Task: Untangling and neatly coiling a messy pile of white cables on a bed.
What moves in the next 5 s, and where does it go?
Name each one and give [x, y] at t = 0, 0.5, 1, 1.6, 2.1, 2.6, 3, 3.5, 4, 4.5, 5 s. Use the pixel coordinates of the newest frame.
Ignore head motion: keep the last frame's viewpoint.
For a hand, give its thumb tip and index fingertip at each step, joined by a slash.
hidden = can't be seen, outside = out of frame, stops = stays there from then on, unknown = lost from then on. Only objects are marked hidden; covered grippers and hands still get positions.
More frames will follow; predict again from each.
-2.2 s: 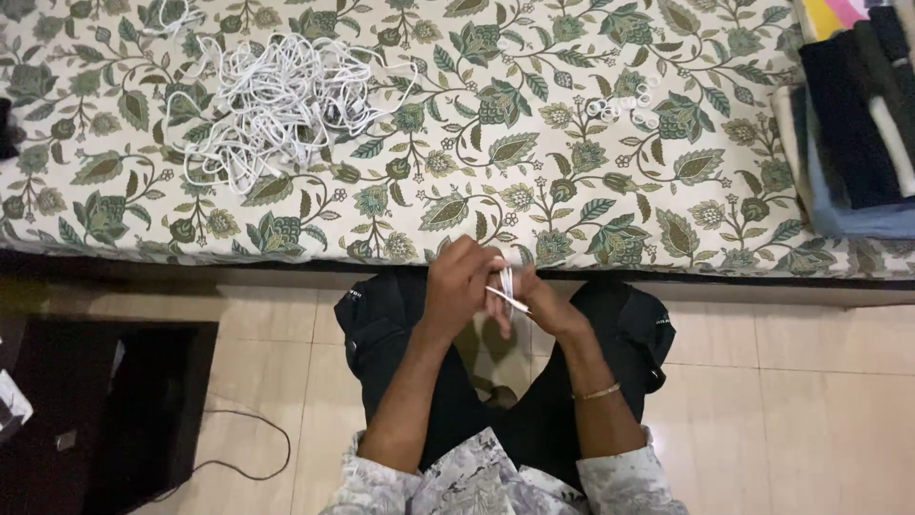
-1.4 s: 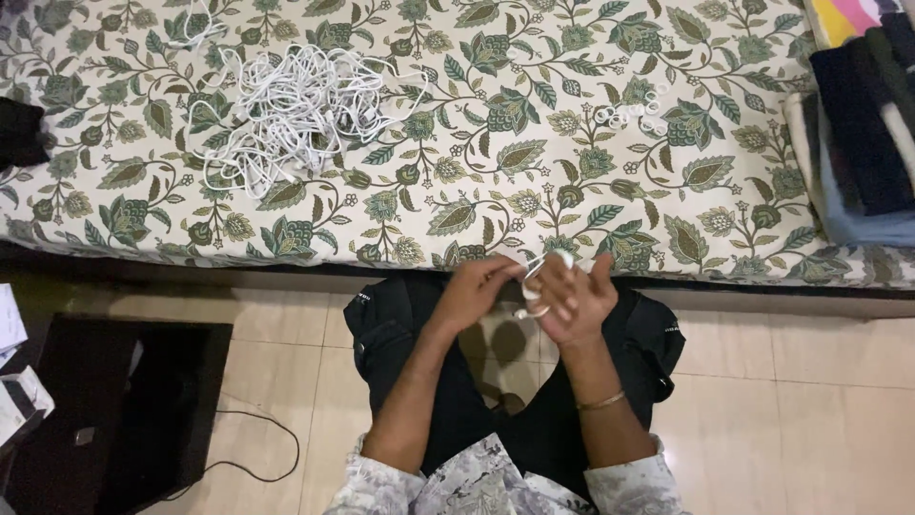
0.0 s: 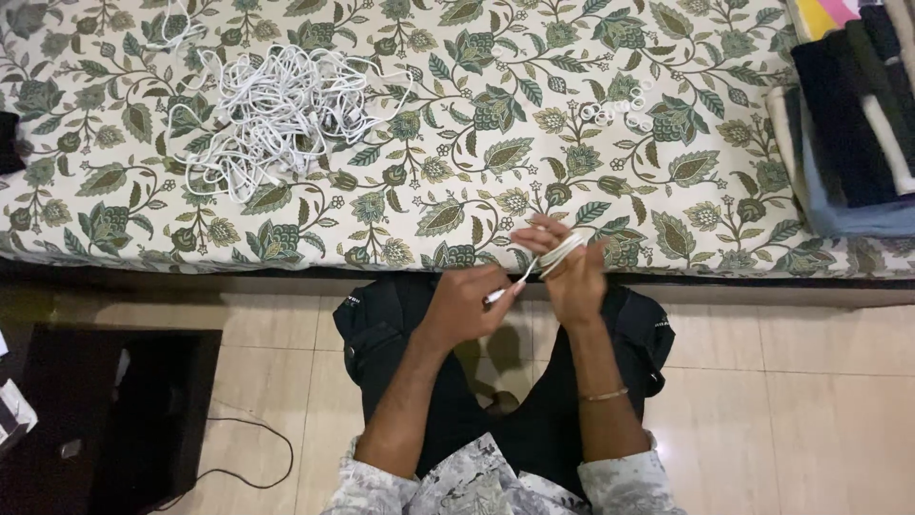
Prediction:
white charging cable: [555, 255] [509, 282] [498, 287] [510, 267] [532, 267] [525, 271] [524, 271] [521, 271] [525, 274] [526, 274] [517, 278]
left hand: [517, 286]/[506, 288] [499, 264]/[491, 277] [497, 262]/[488, 273] [486, 252]/[501, 259] [530, 306]/[528, 247] [527, 287]/[522, 252] [524, 286]/[524, 277] [521, 283]/[519, 272] [515, 277]/[512, 245] [516, 275]/[520, 267] [508, 297]/[512, 258]
right hand: [614, 239]/[538, 218] [533, 256]/[492, 291] [513, 264]/[489, 306] [506, 270]/[512, 299] [537, 246]/[531, 276] [547, 246]/[522, 249] [544, 248]/[518, 246] [542, 249]/[518, 243] [537, 248]/[510, 242] [548, 248]/[514, 242] [530, 269]/[487, 263]

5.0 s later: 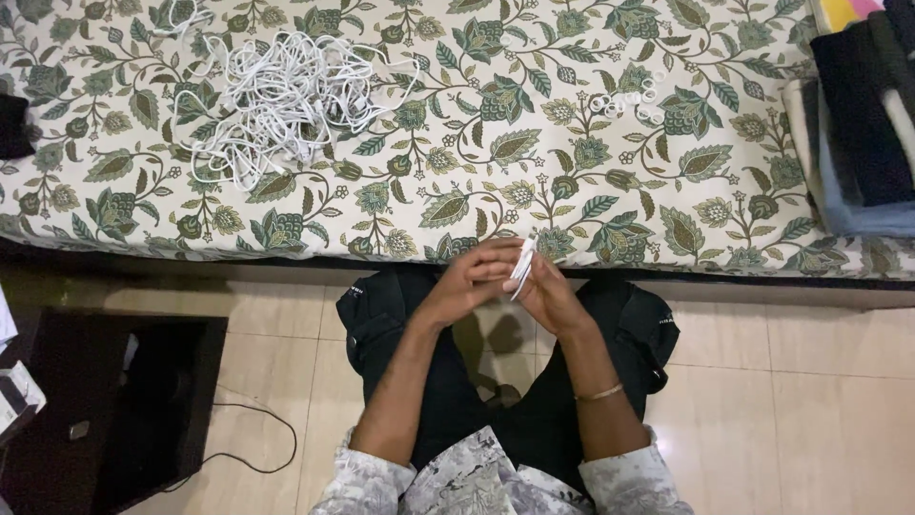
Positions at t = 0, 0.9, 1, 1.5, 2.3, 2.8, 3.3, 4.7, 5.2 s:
white charging cable: [522, 267] [515, 279] [515, 281] [514, 274] [481, 248] [469, 242] [483, 244] [475, 257] [476, 276]
left hand: [513, 286]/[517, 248] [518, 302]/[525, 267] [516, 303]/[522, 270] [515, 300]/[522, 275] [503, 257]/[494, 241] [488, 239]/[481, 235] [499, 252]/[501, 228] [505, 267]/[507, 245] [472, 242]/[502, 226]
right hand: [535, 258]/[492, 252] [549, 291]/[472, 261] [551, 296]/[472, 261] [523, 296]/[474, 264] [503, 260]/[501, 245] [492, 269]/[491, 251] [498, 272]/[495, 259] [492, 281]/[486, 275] [482, 294]/[476, 289]

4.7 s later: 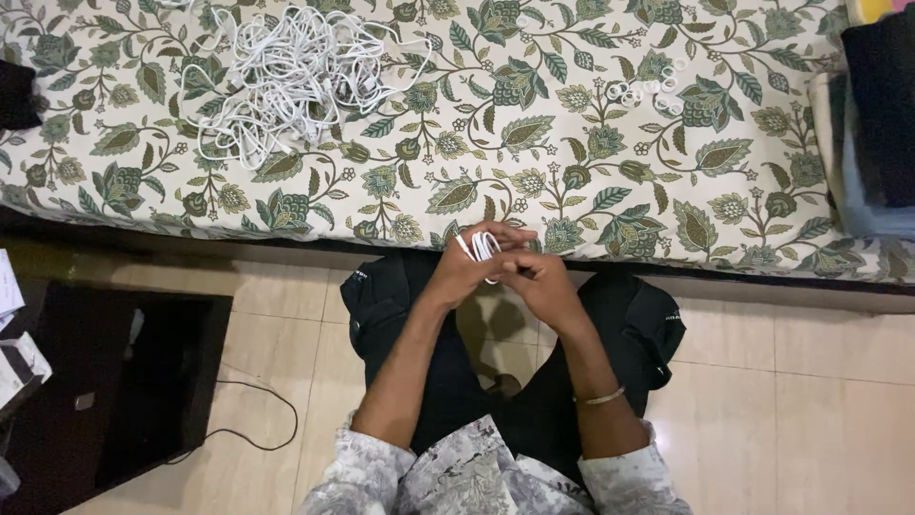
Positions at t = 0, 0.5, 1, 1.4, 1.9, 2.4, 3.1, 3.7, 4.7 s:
white charging cable: [483, 248] [484, 268] [492, 261] [487, 263] [486, 257] [500, 251] [481, 245] stops
left hand: [514, 261]/[516, 237] [481, 234]/[512, 217] [499, 238]/[512, 206] [492, 232]/[511, 209] [474, 240]/[500, 208] [518, 272]/[526, 245] [505, 240]/[508, 236] [507, 251]/[509, 250] [506, 250]/[511, 243]
right hand: [500, 272]/[493, 265] [488, 286]/[483, 280] [491, 278]/[487, 277] [486, 284]/[484, 279] [483, 280]/[482, 267] [510, 272]/[503, 267] [508, 263]/[504, 249] [617, 184]/[620, 179] [530, 245]/[522, 245]

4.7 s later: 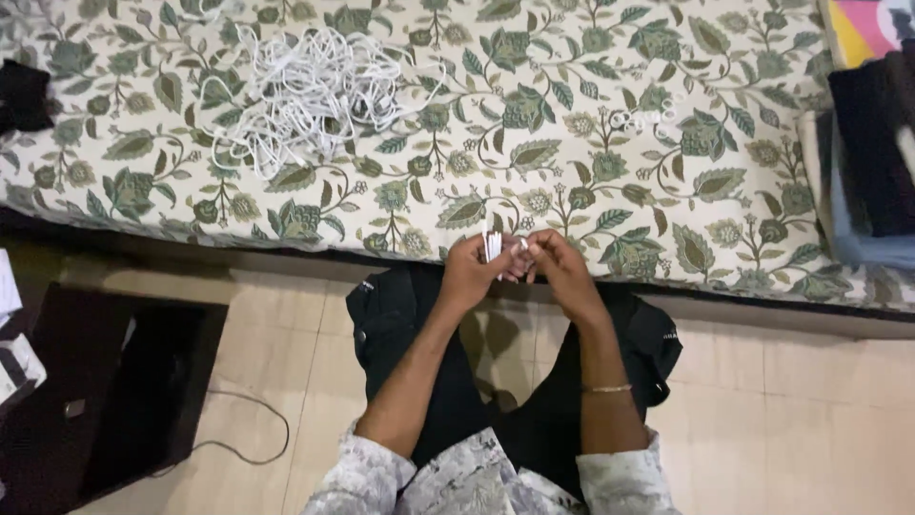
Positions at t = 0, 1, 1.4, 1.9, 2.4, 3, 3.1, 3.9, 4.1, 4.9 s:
white charging cable: [492, 246] [492, 255] [491, 251] [490, 253] [487, 249] [482, 244] [477, 243] [494, 262] [491, 265] [486, 269]
small white elastic band: [522, 245] [514, 248] [513, 247] [507, 246] [507, 245] [509, 246] [505, 250] [516, 261] [511, 261] [507, 266]
left hand: [511, 251]/[515, 246] [509, 253]/[504, 248] [507, 250]/[507, 243] [507, 249]/[495, 246] [503, 247]/[493, 247] [499, 241]/[495, 242] [498, 240]/[494, 246] [510, 267]/[514, 265] [508, 266]/[512, 265] [503, 273]/[505, 277]
right hand: [534, 247]/[526, 247] [522, 255]/[517, 248] [524, 251]/[519, 245] [519, 250]/[514, 240] [515, 249]/[514, 247] [521, 256]/[519, 253] [521, 260]/[516, 256] [518, 263]/[521, 260] stops

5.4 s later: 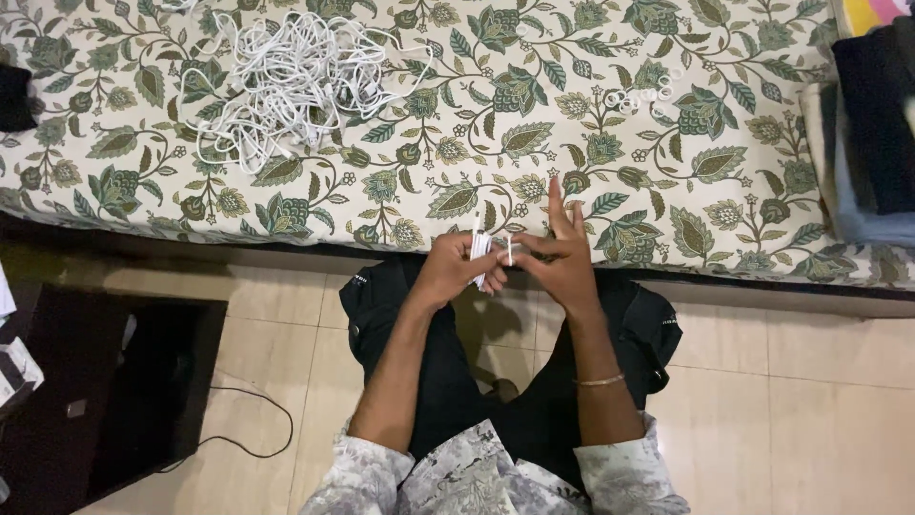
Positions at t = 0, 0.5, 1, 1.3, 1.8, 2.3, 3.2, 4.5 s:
white charging cable: [479, 253] [501, 263] [496, 259] [497, 258] [499, 253] [497, 253] [504, 258] [508, 256]
left hand: [496, 253]/[504, 257] [502, 284]/[509, 261] [491, 273]/[492, 257] [490, 267]/[501, 250] [506, 260]/[513, 256] [509, 265]/[509, 252] [501, 255]/[497, 248] [501, 268]/[500, 213]

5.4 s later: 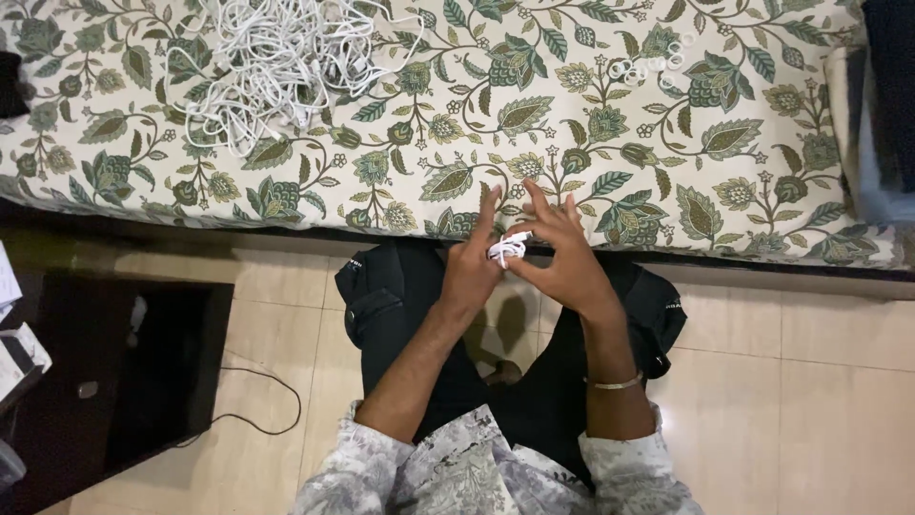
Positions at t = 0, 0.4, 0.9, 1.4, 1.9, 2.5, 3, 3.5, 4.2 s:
white charging cable: [508, 249] [507, 242] [524, 222] [533, 219] [528, 224] stops
small white elastic band: [503, 252] [509, 239] [533, 221] stops
left hand: [503, 250]/[488, 186] [510, 246]/[498, 191] [516, 236]/[514, 200] [516, 233]/[516, 210] [508, 231]/[514, 212] [496, 218]/[501, 217] [501, 222]/[510, 230] [499, 221]/[499, 219] [499, 225]/[500, 213]
right hand: [505, 262]/[507, 239] [504, 257]/[508, 230] [537, 228]/[537, 214] stops

